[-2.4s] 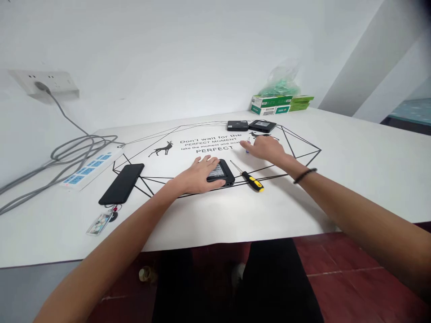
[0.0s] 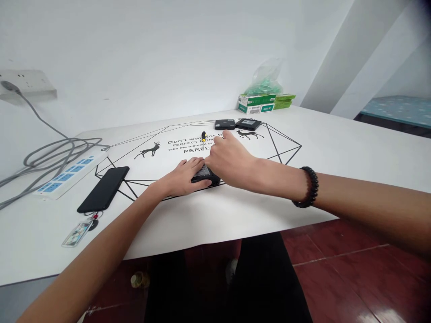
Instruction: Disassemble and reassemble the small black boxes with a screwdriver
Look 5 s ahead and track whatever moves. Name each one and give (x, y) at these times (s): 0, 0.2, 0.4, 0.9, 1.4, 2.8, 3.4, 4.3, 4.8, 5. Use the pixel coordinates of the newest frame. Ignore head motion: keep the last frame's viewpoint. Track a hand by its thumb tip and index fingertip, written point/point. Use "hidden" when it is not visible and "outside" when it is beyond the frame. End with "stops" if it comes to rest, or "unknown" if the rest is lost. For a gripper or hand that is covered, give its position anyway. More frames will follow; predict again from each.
small purple screwdriver: hidden hidden (222, 170) (245, 155) (231, 153) (216, 163) (234, 159) (231, 188) (231, 182) (231, 181)
black box base shell: hidden (208, 180) (207, 178) (209, 178) (205, 181) (207, 181) (205, 181) (205, 183) (198, 184) (198, 184)
right hand: (216, 168)/(219, 174) (219, 165)/(222, 171) (226, 167)/(229, 169) (229, 156)/(237, 159) (221, 156)/(228, 157) (217, 156)/(218, 156) (230, 160)/(238, 168) (223, 187)/(228, 200) (220, 192)/(213, 195) unknown

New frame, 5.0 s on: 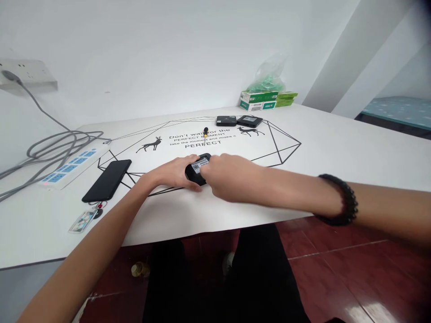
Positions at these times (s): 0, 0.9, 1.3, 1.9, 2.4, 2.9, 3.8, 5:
small purple screwdriver: (230, 174) (230, 166) (203, 151) (197, 154) (219, 149) (218, 147) (214, 144) (214, 144)
black box base shell: (199, 178) (206, 175) stops
left hand: (202, 190)/(203, 168) (201, 183)/(195, 158) (200, 183)/(196, 157) (201, 184)/(194, 168) (201, 184)/(193, 169) (201, 183)/(194, 169) (200, 183)/(194, 169) (203, 183)/(200, 156)

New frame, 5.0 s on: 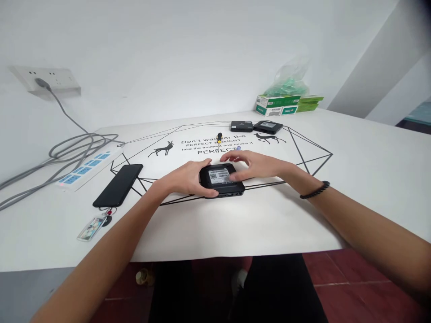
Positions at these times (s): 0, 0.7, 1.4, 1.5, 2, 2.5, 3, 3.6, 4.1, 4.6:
yellow and black screwdriver: (220, 138) (222, 139) (251, 140) (252, 140) (250, 146) (243, 148) (247, 149) (270, 131) (283, 171) (277, 175)
right hand: (229, 177)/(221, 163) (213, 139)/(217, 136) (243, 145)/(250, 129) (243, 144)/(250, 127) (232, 153)/(243, 148) (228, 149)/(234, 145) (232, 152)/(233, 141) (251, 146)/(260, 145) (272, 176)/(273, 173) (238, 193)/(219, 157)

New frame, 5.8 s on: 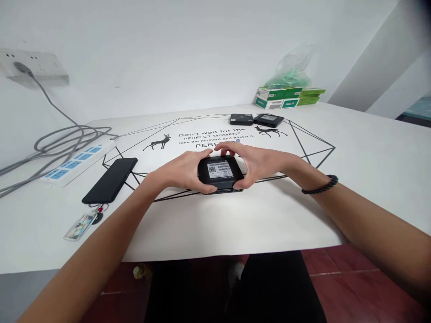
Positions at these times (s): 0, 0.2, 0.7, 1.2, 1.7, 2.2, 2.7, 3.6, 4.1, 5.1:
black box cover with label: (220, 170) (220, 168) (218, 156) (186, 158) (169, 160) (170, 168) (178, 168) stops
green circuit board: hidden hidden (220, 176) (220, 176) (220, 176) (220, 175) (220, 175) (217, 156) (216, 147) (220, 146)
left hand: (216, 191)/(218, 160) (215, 188)/(218, 155) (218, 156)/(212, 146) unknown
right hand: (235, 189)/(213, 153) (235, 187)/(213, 150) (234, 175)/(214, 135) (234, 134)/(233, 135) (228, 151)/(231, 155) (237, 171)/(235, 172) (243, 173)/(246, 172) (244, 156)/(255, 156) (237, 146)/(228, 132) (244, 164)/(226, 130)

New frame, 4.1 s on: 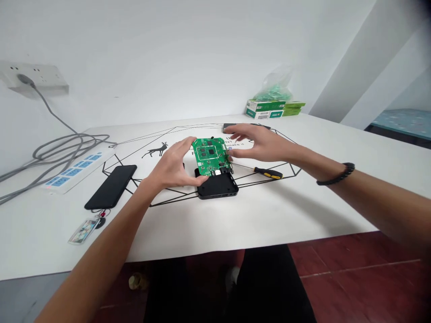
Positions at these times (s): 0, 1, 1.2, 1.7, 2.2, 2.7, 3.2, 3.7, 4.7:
left hand: (206, 177)/(203, 142) (203, 175)/(197, 142) (204, 176)/(197, 142) (200, 175)/(198, 143) (200, 174)/(197, 139) (200, 175)/(200, 137) (201, 176)/(198, 149) (198, 175)/(200, 145) (202, 177)/(202, 140)
right hand: (229, 155)/(221, 142) (236, 171)/(219, 140) (235, 169)/(221, 140) (232, 175)/(218, 141) (229, 174)/(220, 137) (229, 171)/(223, 131) (233, 175)/(221, 144) (231, 177)/(220, 144) (236, 174)/(225, 135)

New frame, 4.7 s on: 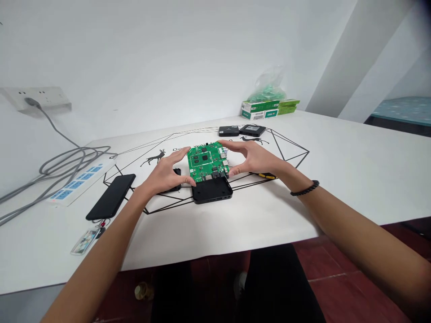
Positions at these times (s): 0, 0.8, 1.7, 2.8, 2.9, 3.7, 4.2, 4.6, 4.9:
right hand: (227, 177)/(215, 140) (219, 175)/(211, 138) (220, 174)/(212, 137) (220, 176)/(213, 140) (219, 175)/(213, 137) (221, 180)/(211, 148) (220, 175)/(212, 137) stops

